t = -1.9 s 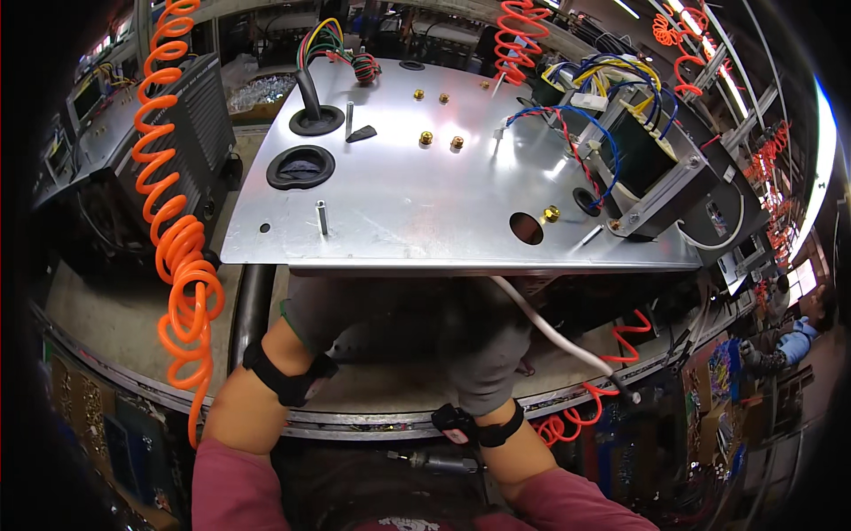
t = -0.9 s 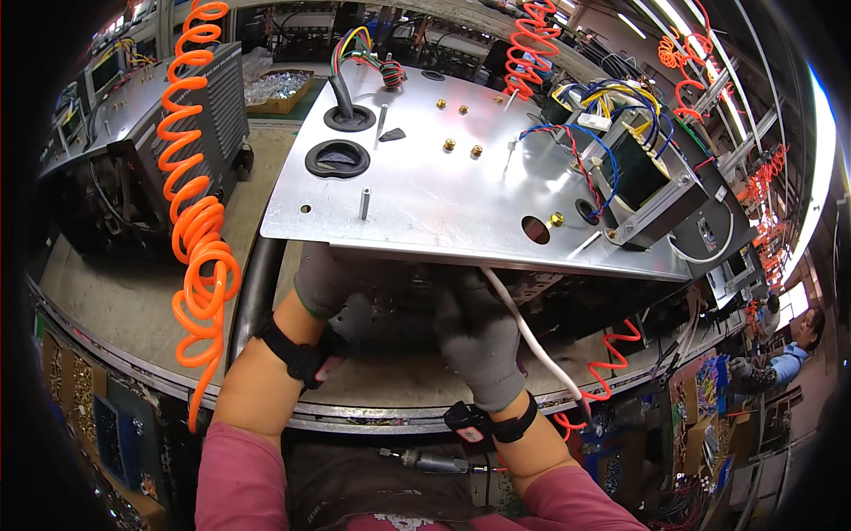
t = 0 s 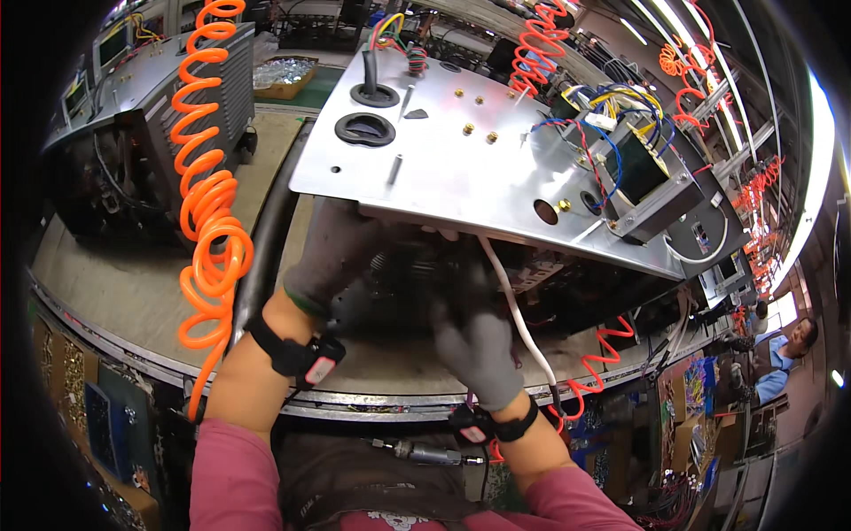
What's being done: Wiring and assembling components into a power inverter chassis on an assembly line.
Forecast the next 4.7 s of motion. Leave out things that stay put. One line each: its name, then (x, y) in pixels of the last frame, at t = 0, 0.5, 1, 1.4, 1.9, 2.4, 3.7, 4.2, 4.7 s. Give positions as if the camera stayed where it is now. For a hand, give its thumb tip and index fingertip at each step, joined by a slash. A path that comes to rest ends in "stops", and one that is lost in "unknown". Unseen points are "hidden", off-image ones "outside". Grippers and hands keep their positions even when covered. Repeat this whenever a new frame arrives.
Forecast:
inverter chassis with silver top plate: (489, 199) (489, 199) (489, 199) (489, 199) (489, 199) (494, 204) (527, 264) (549, 250) (495, 252)
left hand: (401, 219)/(405, 206) (443, 259)/(431, 223) (444, 275)/(432, 224) (401, 292)/(379, 245) (403, 299)/(390, 255) (328, 273)/(309, 236) (390, 391)/(384, 366) (395, 399)/(387, 375) (385, 400)/(353, 361)
right hand: (444, 303)/(458, 259) (482, 330)/(504, 303) (475, 332)/(493, 294) (487, 342)/(498, 311) (469, 333)/(480, 309) (481, 366)/(496, 340) (500, 377)/(513, 365) (550, 368)/(554, 356) (519, 353)/(531, 331)

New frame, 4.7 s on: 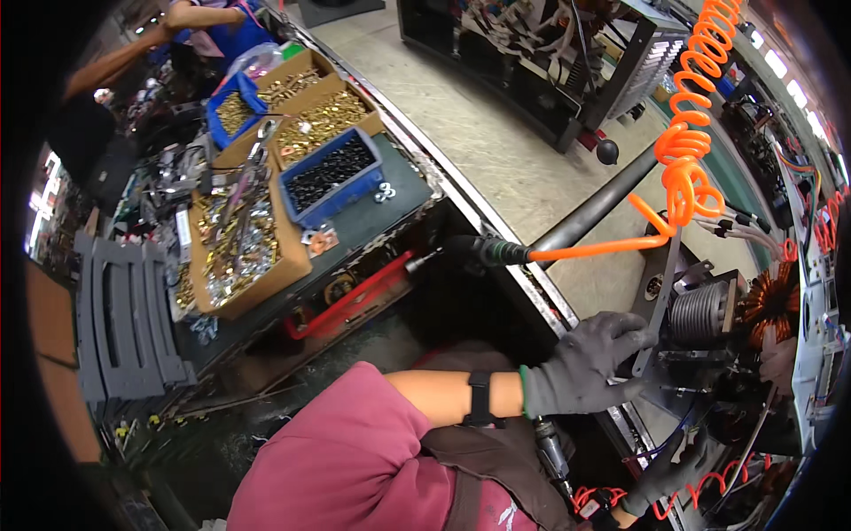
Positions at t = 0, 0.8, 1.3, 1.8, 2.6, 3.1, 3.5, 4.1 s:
long screwdriver with pink taped handle: hidden (251, 164) hidden hidden (673, 417) (654, 412) (650, 406) (648, 413)
left hand: (639, 382)/(652, 336) (241, 198)/(236, 189) (230, 180)/(214, 184) (211, 185)/(208, 166) (674, 381)/(700, 354) (686, 358)/(715, 331) (677, 373)/(701, 348) (669, 377)/(676, 364)
right hand: (686, 436)/(708, 427) (646, 420)/(659, 407) (629, 416)/(644, 413) (599, 422)/(618, 410) (659, 405)/(676, 405) (652, 386)/(670, 387) (642, 382)/(659, 384) (640, 385)/(659, 386)

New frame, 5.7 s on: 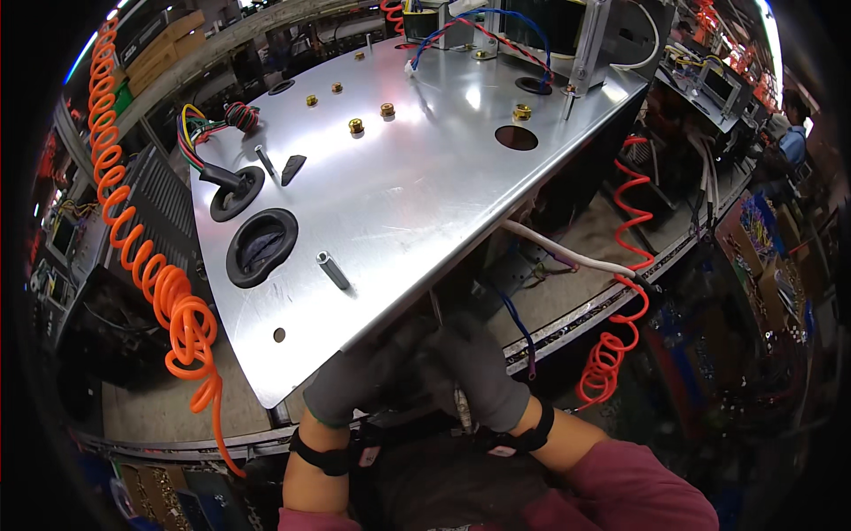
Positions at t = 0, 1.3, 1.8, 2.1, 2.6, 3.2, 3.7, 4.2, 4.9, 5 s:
long screwdriver with pink taped handle: (451, 361) (469, 369) (459, 362) (452, 360) (463, 360) (464, 366) (471, 364) (458, 392) (474, 374) (463, 379)
left hand: (413, 336)/(418, 327) (411, 326)/(404, 298) (414, 323)/(407, 299) (414, 322)/(407, 300) (413, 328)/(407, 301) (421, 330)/(416, 298) (426, 330)/(424, 296) (430, 341)/(428, 315) (433, 344)/(427, 309) (424, 340)/(419, 295)
right hand: (417, 357)/(424, 345) (443, 360)/(445, 349) (433, 362)/(435, 352) (421, 357)/(430, 348) (433, 361)/(438, 352) (433, 366)/(436, 354) (443, 365)/(445, 352) (428, 369)/(429, 352) (435, 357)/(428, 333) (427, 359)/(422, 337)

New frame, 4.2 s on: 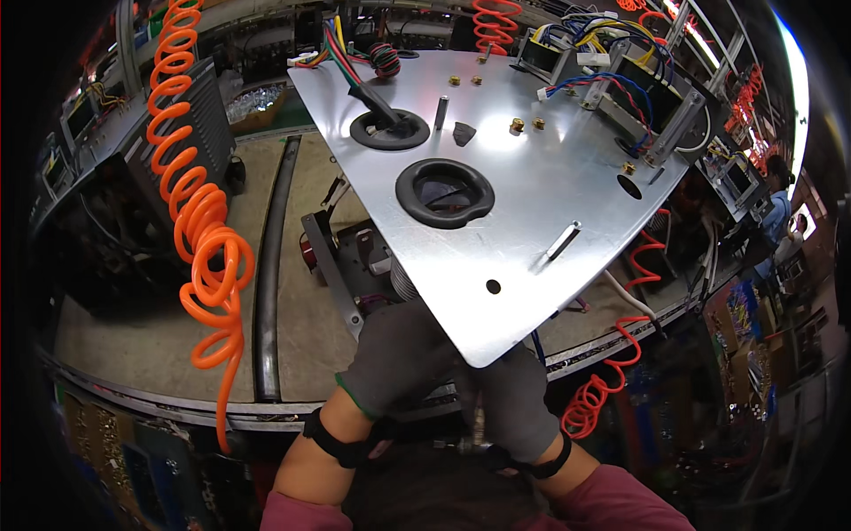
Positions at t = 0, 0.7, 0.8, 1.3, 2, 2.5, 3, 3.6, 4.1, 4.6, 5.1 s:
long screwdriver with pink taped handle: (479, 398) (507, 381) (494, 384) (542, 368) (531, 356) (519, 331) (503, 368) (557, 337) (535, 372) (502, 392) (520, 387)
left hand: (459, 344)/(460, 320) (460, 348)/(459, 313) (455, 342)/(461, 298) (437, 306)/(430, 283) (452, 265)/(453, 219) (443, 294)/(442, 232) (431, 271)/(438, 217) (443, 252)/(435, 215) (471, 234)/(479, 204) (446, 244)/(453, 173) (427, 379)/(431, 330)
right hand: (452, 371)/(460, 354) (471, 359)/(473, 334) (462, 360)/(464, 338) (523, 384)/(522, 375) (496, 356)/(517, 346) (470, 308)/(481, 282) (467, 356)/(480, 347) (531, 328)/(520, 325) (502, 380)/(512, 366) (475, 402)/(487, 388) (494, 399)/(504, 380)

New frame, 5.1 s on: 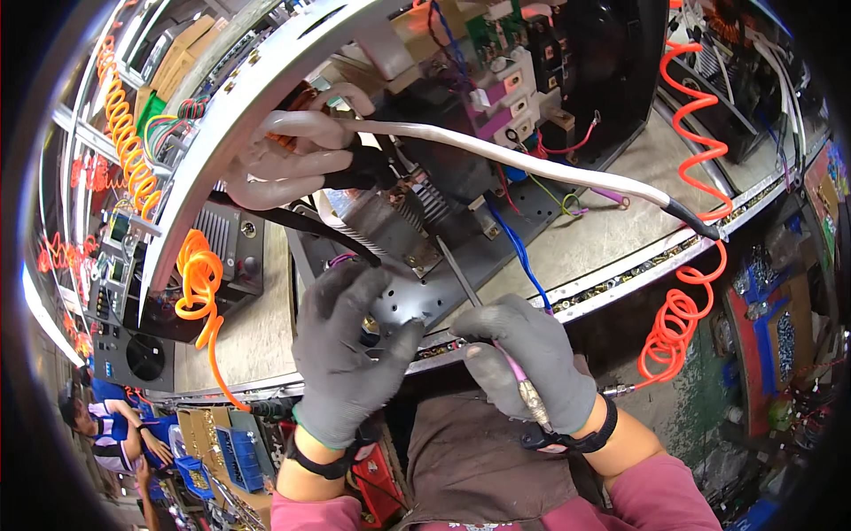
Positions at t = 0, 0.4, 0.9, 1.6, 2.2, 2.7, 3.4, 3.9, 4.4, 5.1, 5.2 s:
long screwdriver with pink taped handle: (495, 335) (476, 324) (453, 323) (416, 358) (449, 367) (430, 341) (439, 311) (428, 322) (444, 324) (416, 314) (416, 315)
left hand: (402, 329)/(376, 278) (392, 328)/(340, 295) (393, 332)/(364, 300) (417, 339)/(389, 304) (412, 340)/(389, 303) (393, 326)/(378, 307) (385, 334)/(369, 308) (387, 326)/(369, 310) (393, 341)/(360, 308) (393, 222)/(395, 163) (395, 202)/(387, 143)
right hand: (459, 351)/(461, 327) (444, 346)/(444, 314) (426, 325)/(413, 302) (393, 334)/(380, 291) (417, 326)/(408, 285) (403, 302)/(404, 269) (408, 302)/(402, 286) (400, 309)/(394, 292) (402, 334)/(405, 314) (362, 314)/(360, 279) (363, 316)/(364, 283)

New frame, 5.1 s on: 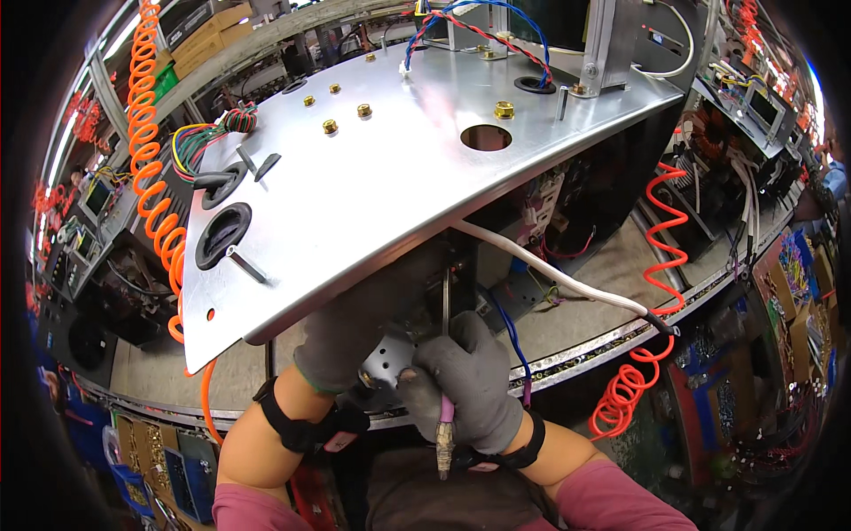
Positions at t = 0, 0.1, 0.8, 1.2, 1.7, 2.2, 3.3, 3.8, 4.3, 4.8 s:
long screwdriver with pink taped handle: (445, 377) (444, 377) (441, 376) (519, 401) (470, 395) (454, 373) (485, 345) (490, 343) (503, 394) (497, 370)
left hand: (412, 289)/(429, 238) (422, 274)/(427, 219) (430, 245)/(410, 209) (387, 324)/(359, 269) (403, 320)/(392, 257) (410, 303)/(413, 253) (417, 281)/(428, 250) (413, 285)/(430, 244) (410, 326)/(417, 270) (414, 372)/(418, 311)
right hand: (391, 372)/(398, 341) (390, 374)/(399, 345) (403, 374)/(422, 367) (480, 419)/(491, 409) (431, 402)/(438, 388) (418, 375)/(425, 360) (454, 353)/(456, 348) (458, 349)/(460, 346) (458, 404)/(465, 395) (468, 367)/(464, 360)

